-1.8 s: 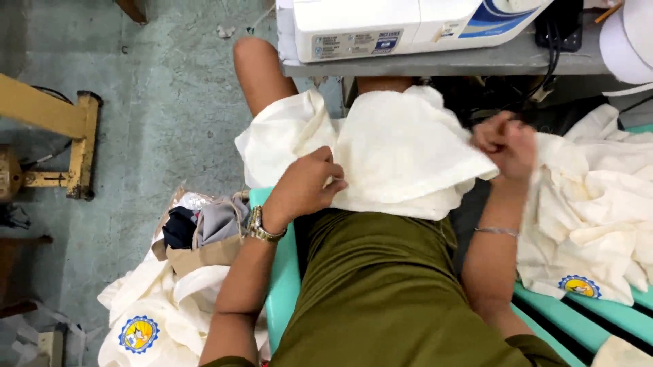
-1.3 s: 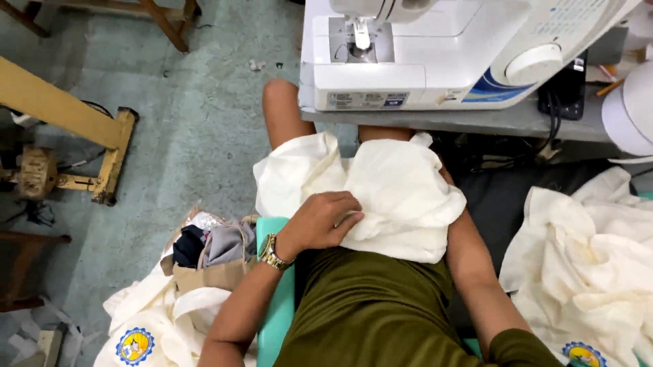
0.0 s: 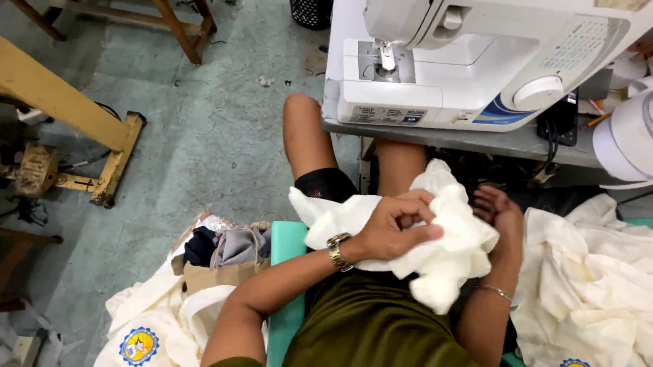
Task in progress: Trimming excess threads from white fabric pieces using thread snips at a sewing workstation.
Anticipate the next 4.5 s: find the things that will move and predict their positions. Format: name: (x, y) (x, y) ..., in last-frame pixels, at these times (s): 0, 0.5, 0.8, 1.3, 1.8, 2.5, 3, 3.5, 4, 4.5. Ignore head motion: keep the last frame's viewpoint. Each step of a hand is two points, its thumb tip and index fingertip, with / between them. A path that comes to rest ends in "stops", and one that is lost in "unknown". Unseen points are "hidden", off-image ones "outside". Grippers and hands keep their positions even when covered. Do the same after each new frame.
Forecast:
white fabric garment: (413, 232) (394, 218) (391, 200) (354, 222) (313, 236) (324, 223) (331, 215) (310, 195) stops
red thread snips: hidden (461, 198) hidden hidden hidden hidden hidden (378, 232) (385, 235) (380, 240)
left hand: (437, 230)/(433, 228) (377, 216)/(369, 217) (392, 277)/(382, 265) (370, 246)/(365, 247) (269, 305)/(272, 280) (283, 233)/(286, 233) (331, 176)/(334, 176) (357, 198)/(357, 197) (355, 205)/(355, 201) (357, 208)/(357, 205)
right hand: (501, 192)/(482, 187) (452, 195)/(443, 200) (420, 171)/(413, 183) (336, 183)/(316, 175) (327, 200)/(312, 184) (317, 184)/(304, 183) (372, 160)/(354, 156) (386, 212)/(356, 228) (393, 215)/(360, 225) (383, 225)/(351, 222)

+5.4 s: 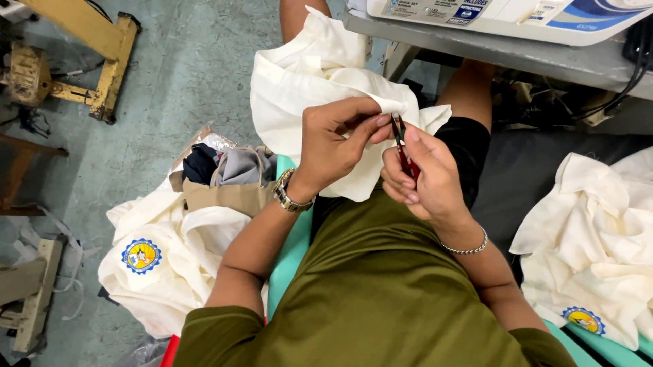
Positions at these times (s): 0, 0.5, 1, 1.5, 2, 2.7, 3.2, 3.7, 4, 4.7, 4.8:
white fabric garment: (326, 94) (329, 94) (325, 93) (326, 95) (316, 86) (349, 72) (340, 77) (333, 83) (356, 72) (368, 67) (361, 65)
red thread snips: (404, 148) (403, 145) (405, 145) (402, 143) (399, 134) (424, 133) (401, 136) (399, 134) stops
left hand: (391, 113)/(392, 119) (383, 121)/(392, 111) (388, 117)/(391, 119) (386, 114)/(390, 118) (389, 118)/(389, 108) (420, 104)/(406, 108) (402, 106)/(393, 121) (399, 107)/(390, 126) (394, 107)/(385, 120) (391, 103)/(383, 115) (393, 103)/(381, 111)
right hand: (413, 131)/(374, 134) (410, 127)/(379, 140) (413, 126)/(382, 148) (409, 127)/(388, 157) (408, 123)/(393, 154) (429, 112)/(406, 139) (408, 114)/(385, 140) (408, 116)/(387, 138) (410, 108)/(387, 139) (406, 105)/(382, 136) (405, 105)/(382, 136)

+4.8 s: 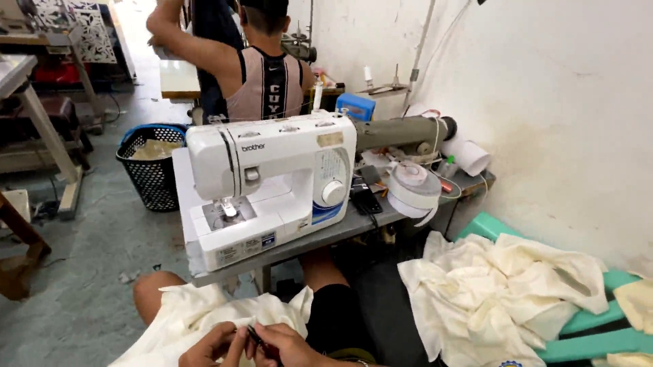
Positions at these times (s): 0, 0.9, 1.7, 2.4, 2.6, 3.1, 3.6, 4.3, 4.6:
white fabric garment: (209, 316) (163, 358) (173, 348) (186, 340) (190, 339) (196, 336) (190, 342) stops
left hand: (246, 325)/(242, 336) (234, 331)/(235, 350) (235, 330)/(239, 340) (240, 327)/(244, 337) (243, 326)/(249, 334) (247, 325)/(250, 332) (243, 327)/(247, 328) stops

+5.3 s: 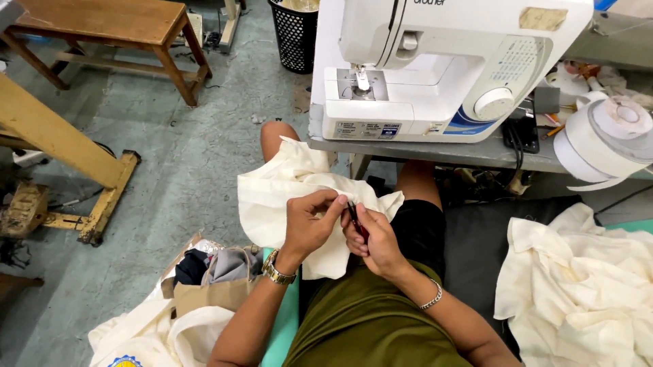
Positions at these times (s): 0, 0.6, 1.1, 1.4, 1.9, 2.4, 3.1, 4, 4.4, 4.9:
red thread snips: (358, 223) (359, 223) (356, 222) (356, 220) (358, 221) (356, 221) (357, 221) (359, 221) (378, 207) (358, 238)
left hand: (345, 196)/(349, 206) (344, 199)/(346, 201) (347, 203)/(347, 201) (345, 205)/(345, 203) (344, 204)/(344, 202) (344, 206)/(343, 203) (344, 206)/(343, 203) (346, 209)/(345, 204) (345, 207)/(346, 205) (334, 205)/(324, 230)
right hand: (361, 201)/(341, 223) (363, 203)/(344, 225) (362, 205)/(346, 226) (359, 205)/(350, 229) (360, 204)/(348, 229) (360, 204)/(351, 229) (360, 205)/(349, 230) (361, 205)/(355, 231) (370, 204)/(362, 215) (336, 233)/(342, 233)

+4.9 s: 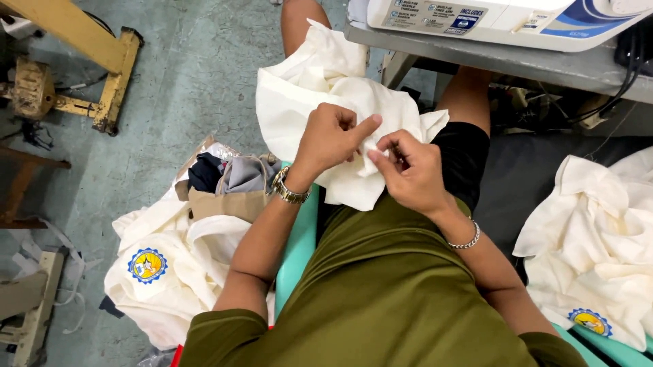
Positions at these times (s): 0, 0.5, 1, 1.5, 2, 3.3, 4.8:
red thread snips: (398, 160) (393, 148) (426, 140) (409, 144) (411, 159) (402, 151) (399, 146)
left hand: (373, 115)/(357, 145) (359, 108)/(360, 111) (362, 106)/(365, 109) (361, 95)/(356, 88) (387, 120)/(385, 126) (385, 124)/(384, 130) (386, 127)/(390, 130)
right hand: (372, 150)/(379, 151) (374, 146)/(381, 143) (429, 139)/(405, 144) (381, 139)/(390, 140) (421, 135)/(387, 147) (407, 135)/(380, 147) (406, 135)/(391, 161)

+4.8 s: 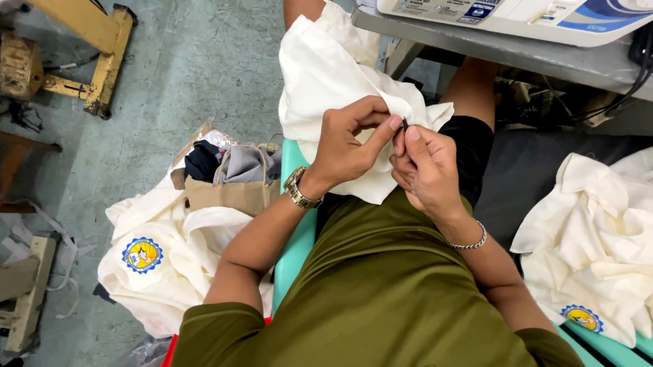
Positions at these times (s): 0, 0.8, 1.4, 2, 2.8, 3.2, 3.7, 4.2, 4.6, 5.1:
white fabric garment: (345, 92) (345, 90) (344, 92) (345, 89) (357, 99) (361, 99) (362, 102) (359, 97) (359, 93) (362, 89)
red thread snips: (406, 139) (409, 142) (407, 139) (436, 135) (374, 171) (381, 155) (394, 149) (399, 152) (396, 142) (396, 141)
left hand: (394, 119)/(398, 122) (394, 120)/(399, 120) (395, 125)/(397, 123) (387, 120)/(391, 118) (350, 118)/(353, 122) (357, 108)/(356, 106) (335, 95)/(341, 94) (368, 105)/(369, 97) (378, 111)/(381, 103) (380, 113)/(385, 105)
right hand: (414, 127)/(396, 154) (416, 125)/(394, 149) (415, 126)/(397, 154) (417, 125)/(414, 121) (369, 169)/(367, 165) (377, 156)/(376, 152) (369, 158)/(381, 143) (404, 131)/(375, 154) (403, 122)/(374, 142) (401, 119)/(373, 137)

